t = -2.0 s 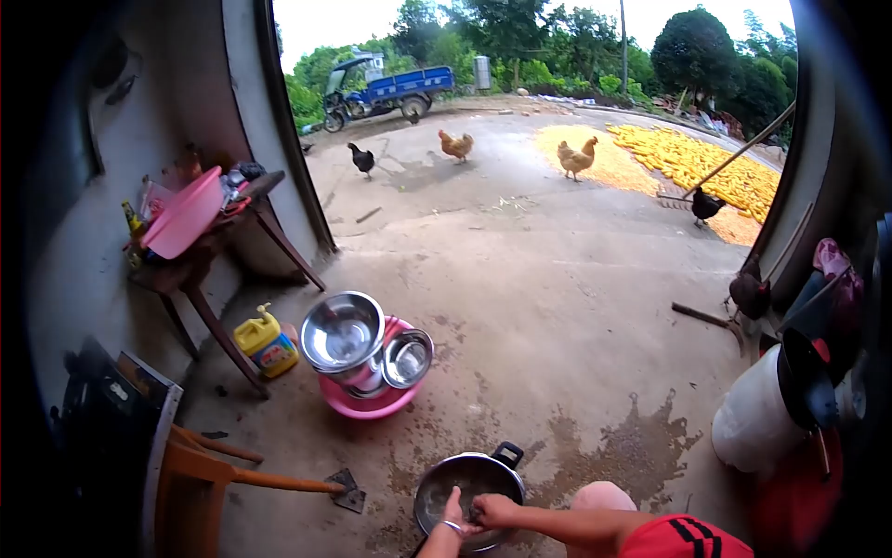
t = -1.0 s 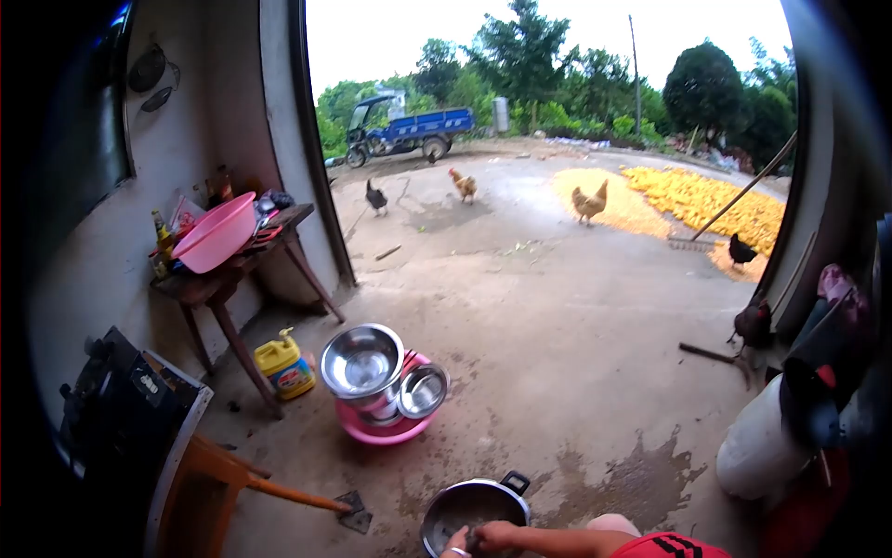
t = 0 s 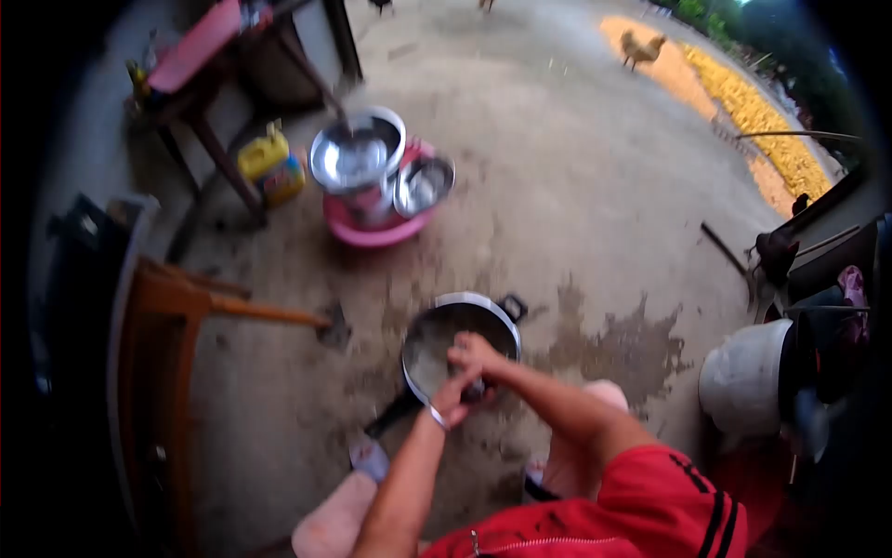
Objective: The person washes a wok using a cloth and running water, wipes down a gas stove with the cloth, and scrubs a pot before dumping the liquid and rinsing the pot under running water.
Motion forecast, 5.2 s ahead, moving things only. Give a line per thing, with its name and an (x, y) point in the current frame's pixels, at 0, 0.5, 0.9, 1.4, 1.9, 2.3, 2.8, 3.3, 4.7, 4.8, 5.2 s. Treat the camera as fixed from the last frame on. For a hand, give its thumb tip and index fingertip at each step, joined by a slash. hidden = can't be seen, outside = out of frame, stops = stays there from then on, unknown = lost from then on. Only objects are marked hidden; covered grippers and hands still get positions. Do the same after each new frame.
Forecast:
steel pressure cooker pot with black handles: (460, 349) (460, 349) (460, 349) (460, 349) (460, 349) (460, 349) (460, 349) (460, 349) (487, 337) (489, 331) (573, 260)
grey dishcloth: (471, 384) (470, 374) (465, 376) (469, 364) (475, 379) (475, 368) (468, 368) (467, 368) (356, 407) (350, 429) (228, 491)
left hand: (473, 369)/(481, 368) (462, 361)/(486, 362) (487, 378)/(484, 379) (472, 366)/(485, 371) (494, 377)/(495, 382) (486, 368)/(488, 376) (466, 363)/(480, 366) (490, 368)/(479, 367) (370, 422)/(368, 427) (364, 446)/(360, 448) (260, 530)/(253, 523)
right hand: (447, 354)/(455, 346) (457, 339)/(444, 342) (442, 355)/(438, 354) (455, 320)/(443, 326) (447, 359)/(449, 356) (446, 334)/(450, 351) (447, 341)/(442, 347) (446, 343)/(445, 348) (451, 402)/(460, 418) (459, 399)/(471, 415) (604, 379)/(625, 400)

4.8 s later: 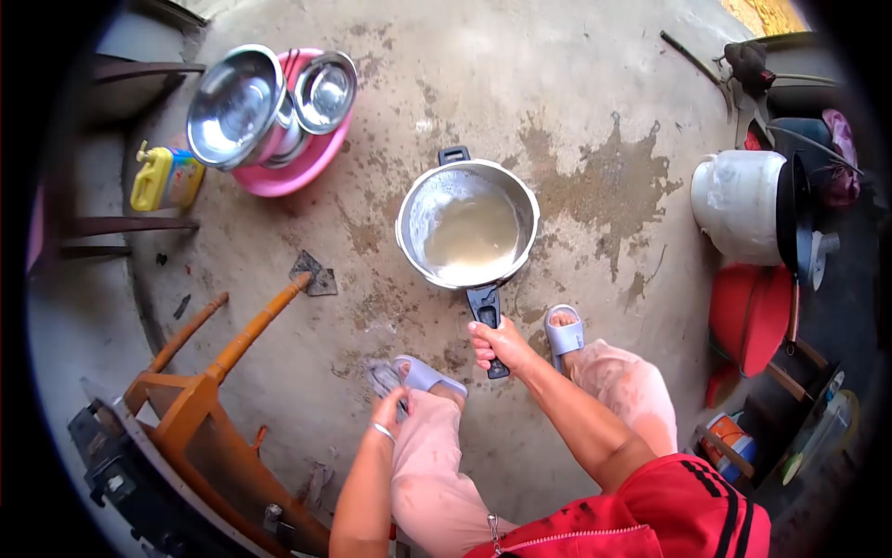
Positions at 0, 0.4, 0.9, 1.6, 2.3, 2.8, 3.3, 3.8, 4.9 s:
steel pressure cooker pot with black handles: (467, 225) (585, 159) hidden hidden hidden hidden hidden hidden hidden
grey dishcloth: (386, 381) (357, 537) outside hidden hidden hidden hidden hidden hidden
left hand: (405, 388)/(404, 392) (395, 544)/(386, 541) outside unknown
right hand: (470, 324)/(487, 335) (624, 376)/(644, 384) unknown

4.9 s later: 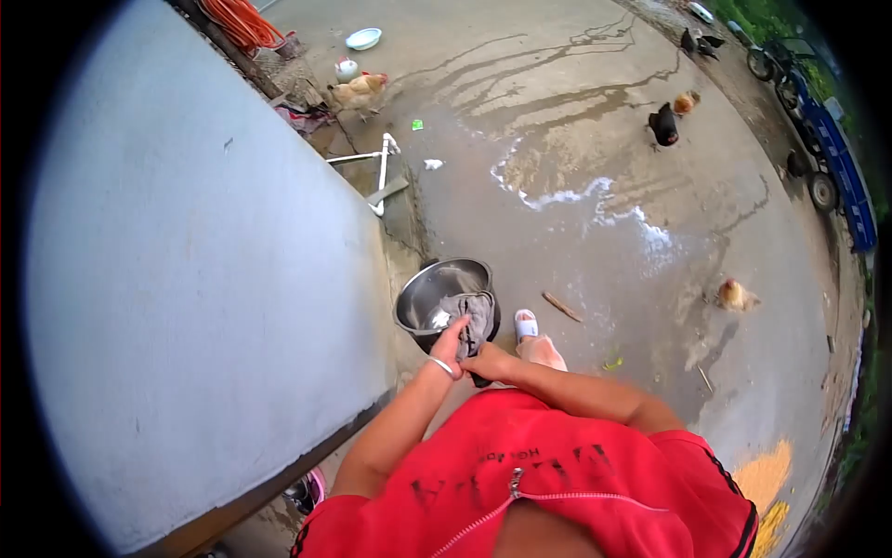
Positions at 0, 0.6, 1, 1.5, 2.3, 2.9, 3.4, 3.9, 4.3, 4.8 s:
steel pressure cooker pot with black handles: (446, 303) (394, 157) (347, 152) (345, 168) (295, 99) (304, 121) (292, 121) (297, 117) (307, 132) (313, 138)
grey dishcloth: (471, 318) (400, 223) (404, 206) (407, 176) (388, 144) (390, 165) stops
white plastic tap handle: hidden (242, 108) (242, 108) (242, 108) (238, 135) (227, 140) (219, 145) hidden hidden hidden
left hand: (467, 317)/(476, 314) (392, 220)/(401, 217) (397, 209)/(402, 207) (403, 178)/(408, 177) (387, 148)/(390, 146) (391, 165)/(392, 175) stops
right hand: (457, 364)/(464, 362) (421, 180)/(427, 181) (378, 167)/(384, 165) (382, 161)/(385, 161) (219, 126)/(231, 133) (349, 151)/(352, 152) (270, 128)/(270, 133) (362, 180)/(361, 180) (363, 186)/(361, 185) (362, 188)/(360, 186)

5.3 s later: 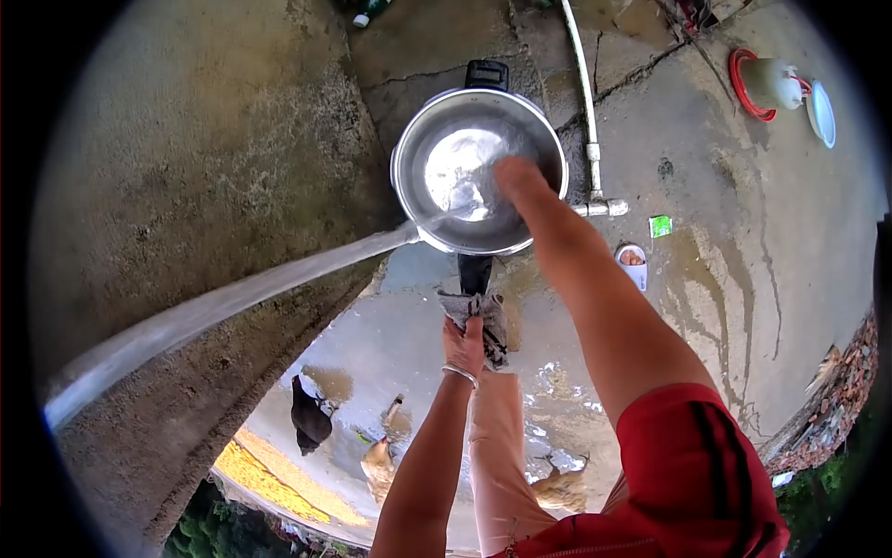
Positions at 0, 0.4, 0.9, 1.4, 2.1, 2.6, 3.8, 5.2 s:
steel pressure cooker pot with black handles: (478, 172) hidden hidden hidden (465, 169) (460, 154) (458, 163) (470, 158)
grey dishcloth: (478, 322) (469, 325) (485, 387) (468, 387) (479, 321) (482, 319) (478, 305) (504, 302)
left hand: (474, 317)/(469, 306) (464, 332)/(453, 318) (467, 368)/(467, 355) (480, 361)/(464, 365) (489, 328)/(461, 317) (493, 325)/(465, 311) (490, 308)/(464, 298) (513, 306)/(490, 299)
right hand: (505, 174)/(507, 173) (503, 173)/(490, 156) unknown

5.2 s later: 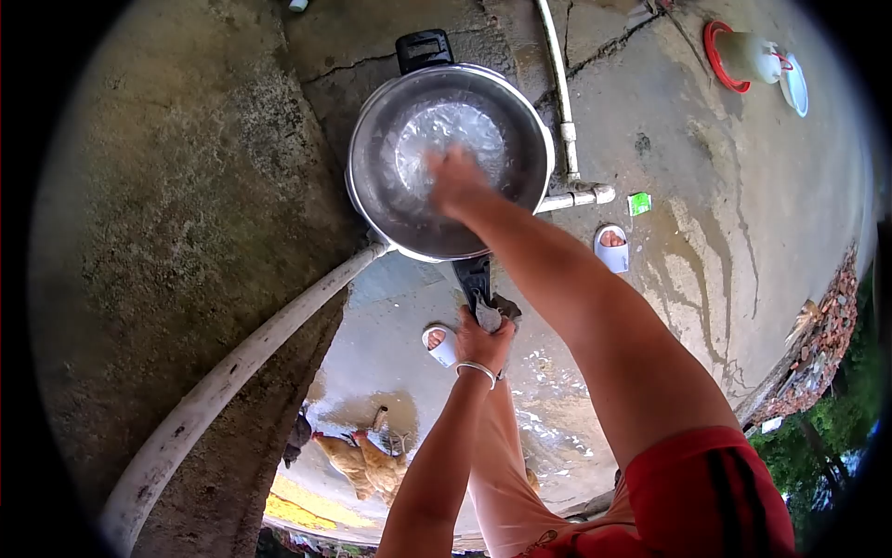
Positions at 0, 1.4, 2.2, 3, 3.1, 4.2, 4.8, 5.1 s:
grey dishcloth: (492, 314) (494, 312) (463, 330) (413, 137) (426, 116) (439, 88) (460, 123) (452, 141)
left hand: (504, 317)/(476, 311) (507, 314)/(481, 306) (427, 279)/(436, 267) (504, 284)/(505, 302) (502, 285)/(502, 304) (500, 294)/(499, 308) (472, 269)/(477, 270) (448, 230)/(477, 251)
right hand: (441, 182)/(433, 144) (383, 161)/(403, 119) (494, 301)/(481, 274) (410, 113)/(410, 115) (436, 104)/(439, 105) (474, 88)/(452, 90) (459, 158)/(439, 132) (442, 151)/(447, 128)

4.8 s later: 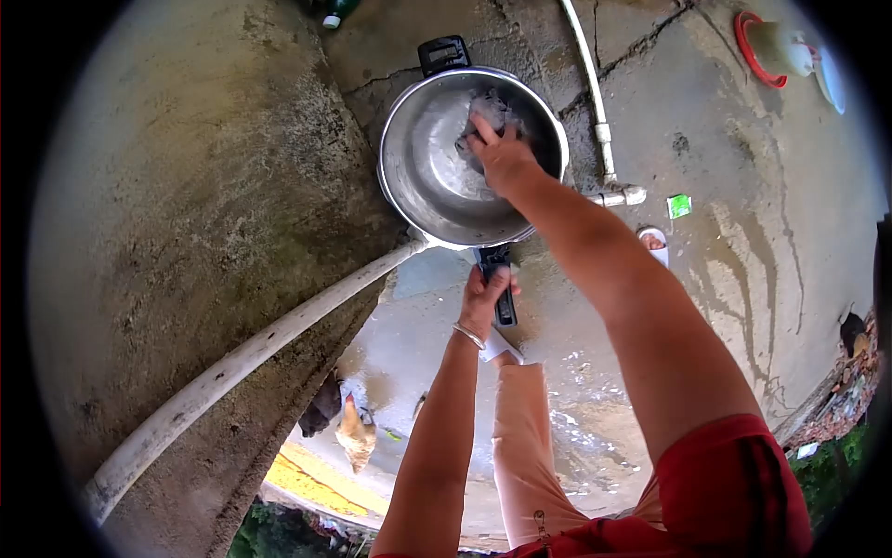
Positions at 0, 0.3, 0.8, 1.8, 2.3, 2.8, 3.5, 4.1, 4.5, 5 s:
grey dishcloth: (488, 128) (481, 145) (472, 180) (423, 179) (528, 179) (544, 143) (487, 163) (493, 221) (432, 187) (496, 193)
left hand: (498, 265)/(504, 267) (476, 229)/(505, 249) (478, 229)/(507, 249) (527, 285)/(522, 288) (524, 289)/(520, 289) (528, 292)/(526, 293) stops
right hand: (488, 162)/(469, 138) (472, 155)/(477, 133) (444, 207)/(439, 200) (424, 174)/(422, 167) (539, 169)/(547, 161) (555, 204)/(555, 193) (468, 178)/(465, 166) (472, 191)/(478, 178) (443, 182)/(436, 177) (469, 206)/(470, 197)

